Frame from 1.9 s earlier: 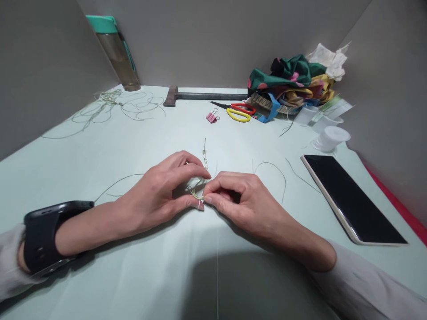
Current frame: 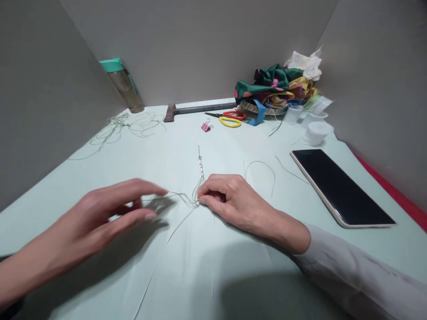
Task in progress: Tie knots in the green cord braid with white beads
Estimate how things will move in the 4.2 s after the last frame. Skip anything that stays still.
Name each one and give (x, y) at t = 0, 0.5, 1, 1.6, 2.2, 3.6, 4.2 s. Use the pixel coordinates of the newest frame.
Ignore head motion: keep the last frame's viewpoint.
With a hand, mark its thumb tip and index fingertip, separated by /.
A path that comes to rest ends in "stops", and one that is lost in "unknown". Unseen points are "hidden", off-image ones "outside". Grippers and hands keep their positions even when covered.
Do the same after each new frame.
left hand: (164, 202)/(174, 190) (189, 196)/(182, 211) (189, 198)/(183, 215) (182, 185)/(185, 200) (194, 150)/(197, 156) (178, 168)/(172, 177) (191, 153)/(180, 157)
right hand: (204, 196)/(199, 208) (199, 195)/(196, 206) (200, 194)/(200, 203) (193, 203)/(198, 213) (194, 203)/(200, 216) (196, 203)/(202, 217) (199, 202)/(207, 217)

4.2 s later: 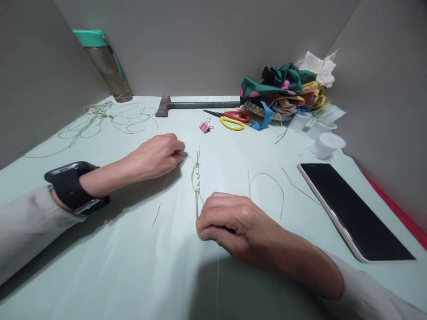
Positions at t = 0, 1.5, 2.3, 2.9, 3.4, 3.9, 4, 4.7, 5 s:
left hand: (187, 157)/(175, 161) (74, 298)/(98, 292) outside outside/(92, 298) outside outside outside (183, 192)/(180, 197) (176, 176)/(176, 187)
right hand: (198, 226)/(207, 248) (185, 239)/(183, 219) (185, 238)/(180, 212) (183, 237)/(177, 212) (181, 236)/(176, 210) (184, 237)/(179, 210) (183, 237)/(180, 210) (197, 226)/(207, 246) (194, 226)/(212, 247)

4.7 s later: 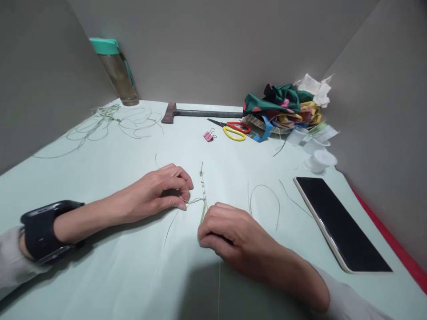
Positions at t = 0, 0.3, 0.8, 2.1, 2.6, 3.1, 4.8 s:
left hand: (187, 199)/(184, 204) (181, 183)/(181, 194) (161, 165)/(173, 165) unknown
right hand: (200, 233)/(209, 252) (199, 233)/(214, 254) (199, 235)/(209, 253) (199, 231)/(203, 253) (198, 224)/(202, 245) (212, 213)/(210, 225) unknown

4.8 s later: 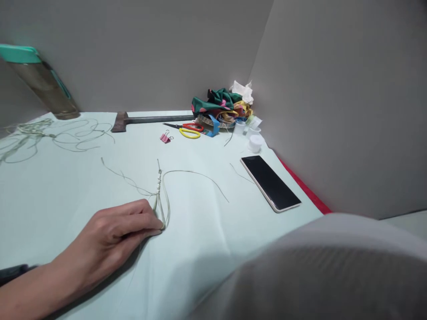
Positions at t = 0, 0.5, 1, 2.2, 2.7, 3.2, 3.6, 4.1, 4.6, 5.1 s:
left hand: (148, 219)/(159, 237) (153, 221)/(159, 238) (154, 222)/(160, 240) (146, 219)/(159, 236) (155, 217)/(153, 238) (152, 215)/(153, 234) (154, 214)/(156, 229) (151, 208)/(153, 227) (153, 213)/(159, 225) (153, 212)/(150, 239)

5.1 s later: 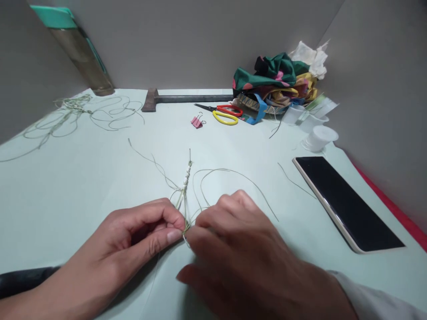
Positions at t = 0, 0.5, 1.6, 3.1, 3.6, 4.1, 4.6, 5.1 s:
left hand: (184, 221)/(178, 247) (184, 223)/(178, 250) (171, 237)/(188, 256) unknown
right hand: (193, 241)/(194, 255) (219, 252)/(202, 256) (221, 158)/(223, 164) unknown

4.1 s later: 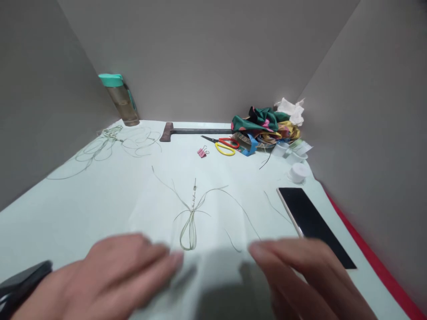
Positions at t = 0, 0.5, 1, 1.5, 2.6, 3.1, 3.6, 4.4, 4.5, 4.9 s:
left hand: (149, 246)/(178, 241) (181, 198)/(192, 202) (181, 198)/(187, 206) (184, 198)/(190, 204) (184, 203)/(189, 213) (185, 201)/(189, 213) (186, 203)/(190, 214) (170, 214)/(191, 213) (170, 215)/(190, 213) (166, 220)/(190, 214)
right hand: (218, 232)/(206, 225) (206, 206)/(197, 209) (202, 202)/(196, 211) (199, 206)/(193, 212) (197, 209)/(198, 221) (197, 210)/(198, 222) (204, 214)/(201, 227) (221, 237)/(198, 222) (221, 237)/(197, 219) (221, 245)/(199, 221)

